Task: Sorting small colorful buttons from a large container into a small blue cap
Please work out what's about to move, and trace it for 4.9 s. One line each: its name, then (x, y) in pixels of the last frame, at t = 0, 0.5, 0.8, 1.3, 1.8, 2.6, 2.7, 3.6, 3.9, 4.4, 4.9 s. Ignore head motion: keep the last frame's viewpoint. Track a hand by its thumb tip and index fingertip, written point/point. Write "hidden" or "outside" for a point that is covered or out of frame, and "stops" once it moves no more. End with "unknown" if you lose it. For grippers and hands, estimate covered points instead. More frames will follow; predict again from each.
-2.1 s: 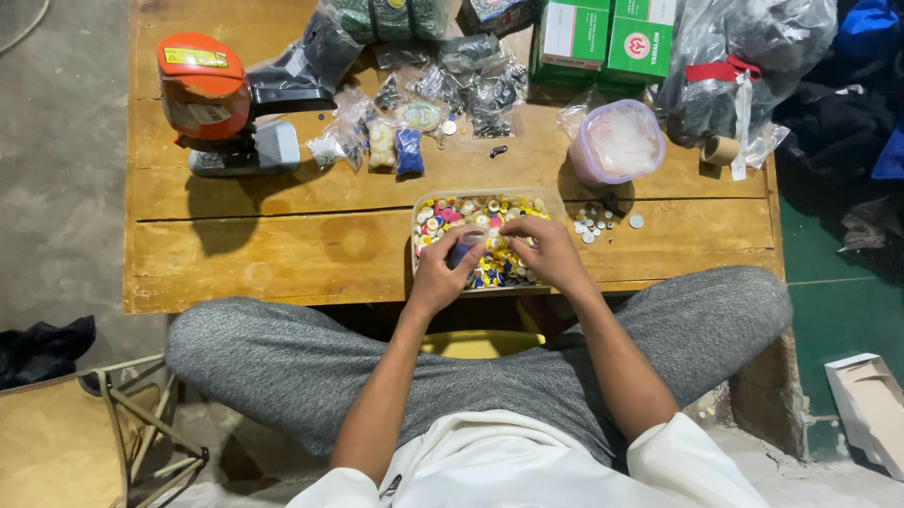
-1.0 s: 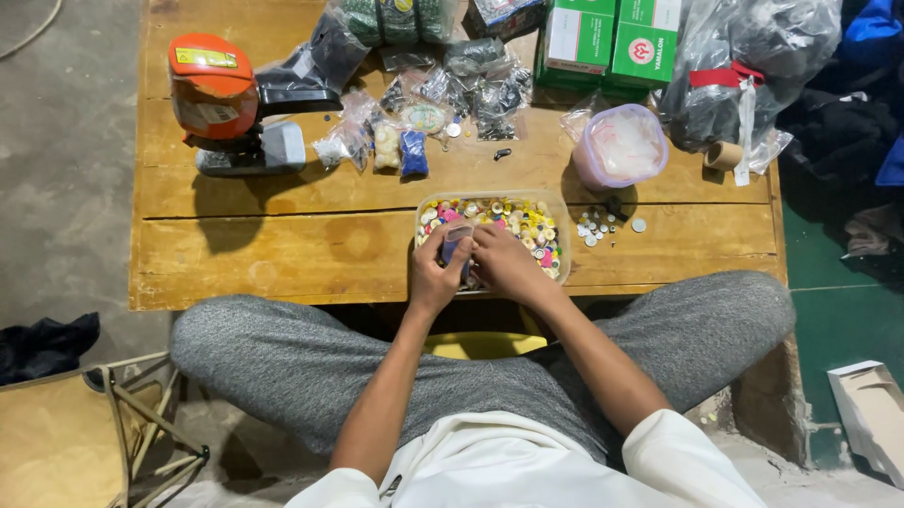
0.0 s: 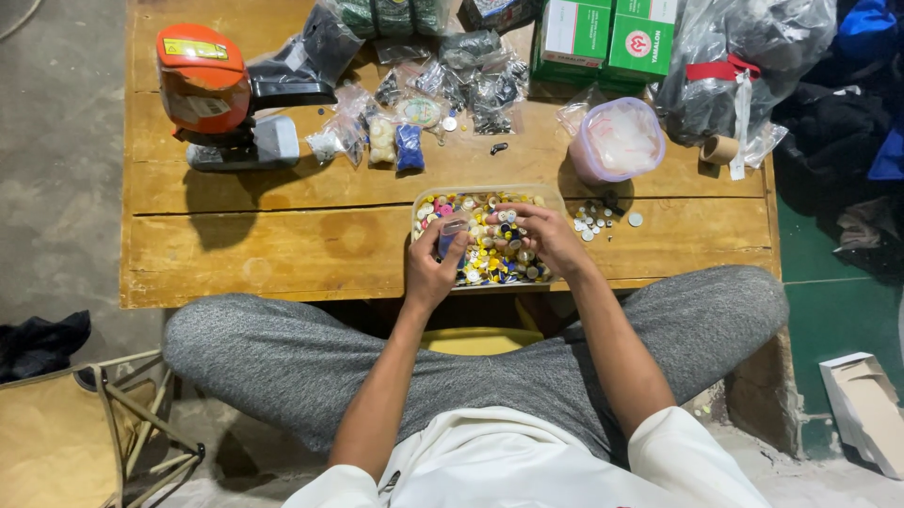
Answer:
small clear bag of blue buttons: (452, 238) (452, 238) (452, 236) (454, 238) (461, 244) (468, 252) (468, 252) (471, 242) (470, 241) (467, 241) (447, 230)
left hand: (465, 232)/(465, 220) (465, 232)/(467, 221) (466, 232)/(466, 221) (468, 233)/(468, 223) (483, 241)/(480, 228) (492, 255)/(488, 237) (492, 256)/(486, 236) (490, 252)/(478, 231) (488, 253)/(477, 231) (490, 249)/(474, 228) (471, 229)/(460, 224)
right hand: (517, 224)/(499, 208) (516, 241)/(500, 209) (502, 244)/(485, 215) (504, 237)/(494, 232) (505, 231)/(496, 223) (494, 242)/(483, 236) (495, 241)/(486, 239) (393, 375)/(458, 374) (396, 389)/(438, 396) (598, 419)/(613, 421) (495, 234)/(486, 227)

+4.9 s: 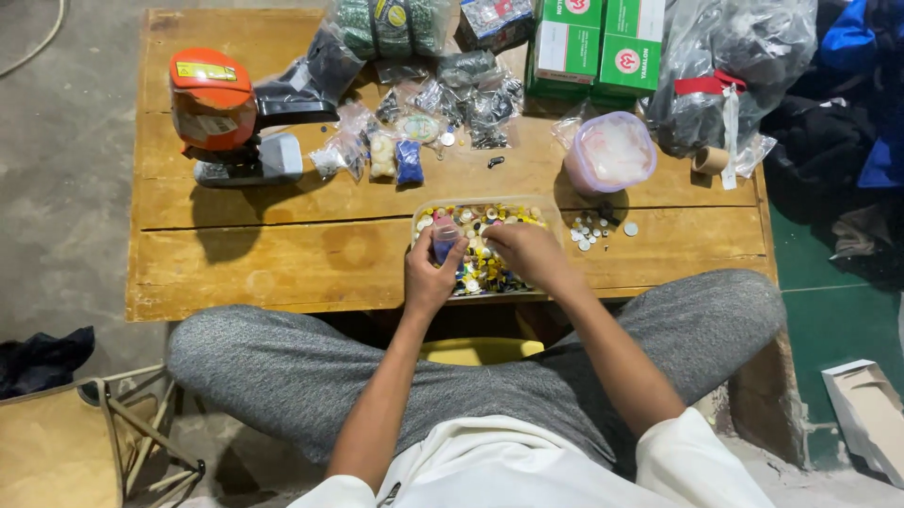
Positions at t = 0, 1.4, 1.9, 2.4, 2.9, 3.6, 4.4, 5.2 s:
small clear bag of blue buttons: (445, 241) (449, 245) (446, 244) (459, 252) (469, 260) (457, 241) stops
left hand: (468, 240)/(457, 235) (468, 241)/(456, 230) (467, 240)/(456, 229) (481, 252)/(474, 238) (495, 268)/(489, 245) (478, 254)/(456, 236) (462, 242)/(457, 236) (467, 246)/(461, 235)
right hand: (492, 245)/(483, 238) (485, 256)/(476, 229) (489, 253)/(486, 246) (487, 236)/(485, 229) (489, 244)/(484, 241) (482, 263)/(474, 242) (506, 230)/(488, 222) (493, 242)/(485, 224)

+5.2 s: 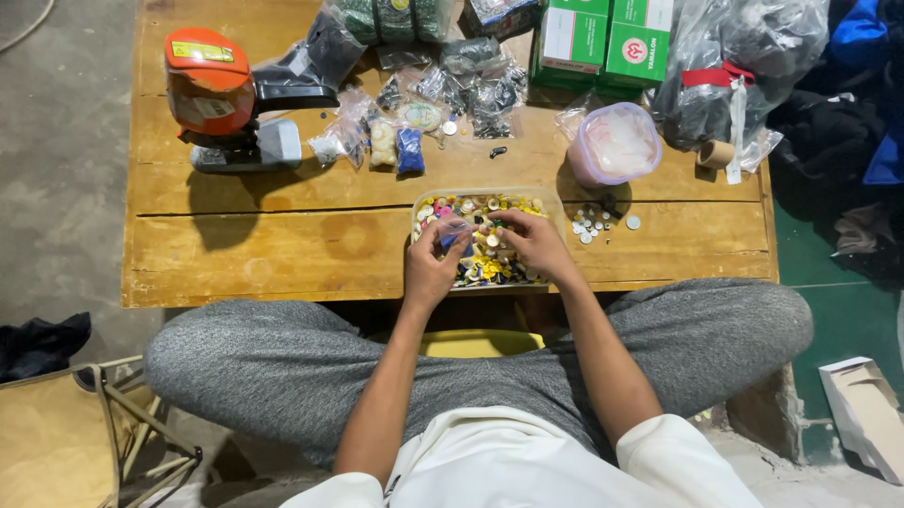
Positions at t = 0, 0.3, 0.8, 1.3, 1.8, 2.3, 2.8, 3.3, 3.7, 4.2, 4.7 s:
small clear bag of blue buttons: (455, 237) (455, 236) (455, 236) (456, 243) (469, 253) (468, 239) (463, 232) (456, 231) stops
left hand: (468, 236)/(463, 224) (466, 234)/(461, 223) (466, 235)/(461, 225) (472, 236)/(471, 222) (495, 256)/(489, 234) (487, 250)/(480, 219) (482, 249)/(462, 223) (479, 243)/(461, 226) stops
right hand: (495, 233)/(487, 214) (500, 221)/(488, 215) (500, 229)/(488, 214) (499, 240)/(485, 233) (492, 238)/(488, 227) (509, 222)/(502, 209) (488, 256)/(479, 235) (507, 237)/(492, 213) (515, 231)/(493, 216) (488, 243)/(488, 224) (504, 222)/(498, 220)

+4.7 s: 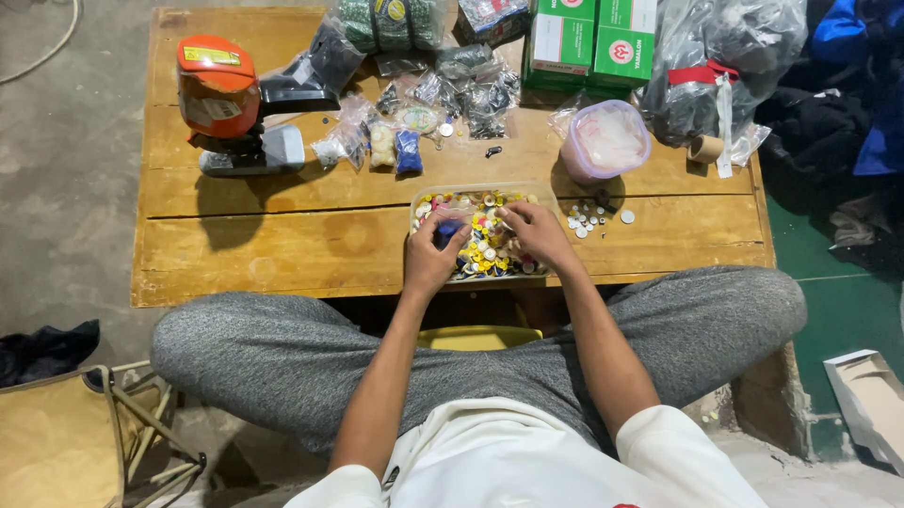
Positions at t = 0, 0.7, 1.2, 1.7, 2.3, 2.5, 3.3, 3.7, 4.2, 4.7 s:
small clear bag of blue buttons: (451, 224) (448, 225) (453, 226) (466, 241) (465, 239) (462, 235) (458, 231) (459, 230) (469, 228) (459, 224)
left hand: (469, 227)/(459, 220) (463, 221)/(457, 222) (470, 222)/(464, 216) (491, 243)/(482, 227) (488, 240)/(479, 233) (482, 236)/(473, 231) (476, 231)/(472, 229) (476, 227)/(473, 218) (489, 248)/(468, 215) (474, 240)/(463, 220)
right hand: (499, 213)/(493, 212) (507, 229)/(492, 212) (497, 226)/(485, 218) (496, 220)/(496, 207) (502, 215)/(498, 203) (485, 247)/(484, 234) (500, 232)/(486, 221) (505, 231)/(496, 218) stops

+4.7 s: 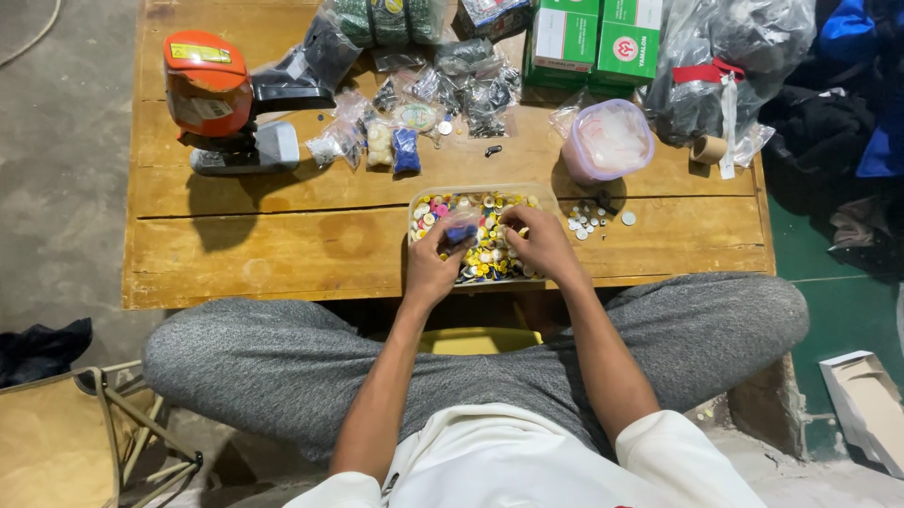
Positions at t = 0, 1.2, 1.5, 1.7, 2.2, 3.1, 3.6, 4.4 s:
left hand: (474, 245)/(463, 225) (459, 231)/(450, 219) (460, 224)/(450, 212) (462, 225)/(454, 213) (458, 228)/(453, 215) (491, 246)/(479, 229) (491, 250)/(480, 230) (481, 238)/(458, 213)
right hand: (507, 230)/(501, 218) (504, 237)/(489, 232) (493, 249)/(489, 239) (492, 247)/(488, 241) (490, 239)/(495, 241) (494, 223)/(492, 212) (488, 229)/(481, 221) (495, 251)/(486, 232)

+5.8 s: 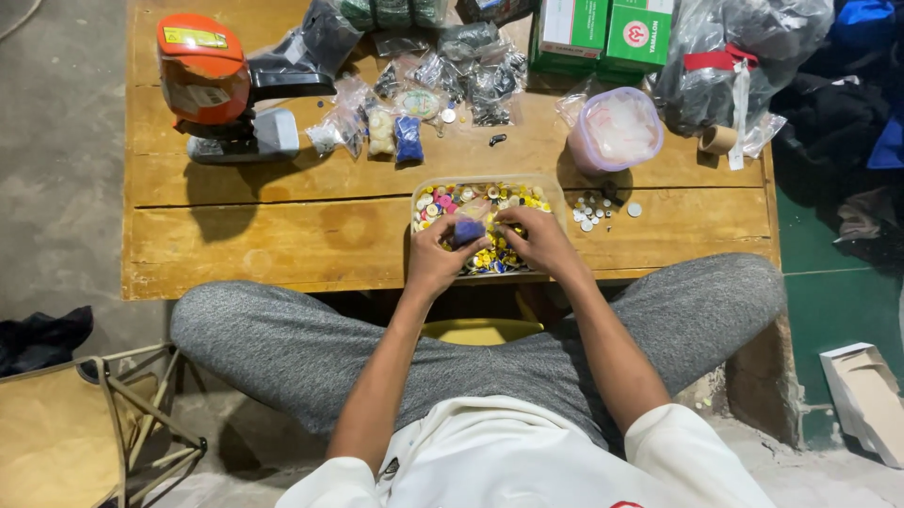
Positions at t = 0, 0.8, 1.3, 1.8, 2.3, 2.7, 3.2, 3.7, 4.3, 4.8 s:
small clear bag of blue buttons: (469, 226) (466, 227) (464, 226) (466, 226) (447, 221) (446, 224) (448, 228) (449, 227) (461, 230) (471, 237)
left hand: (487, 244)/(469, 225) (486, 239)/(472, 228) (482, 232)/(470, 215) (486, 240)/(468, 219) (464, 220)/(457, 209) (469, 221)/(458, 208) (471, 221)/(461, 210) (472, 223)/(461, 214) (483, 228)/(473, 216) (495, 241)/(486, 226)
right hand: (501, 231)/(492, 217) (499, 233)/(492, 223) (505, 227)/(495, 217) (503, 221)/(500, 214) (515, 209)/(509, 202) (525, 212)/(510, 201) (505, 229)/(501, 212) (500, 225)/(501, 215) (508, 204)/(508, 195) (495, 215)/(493, 206)

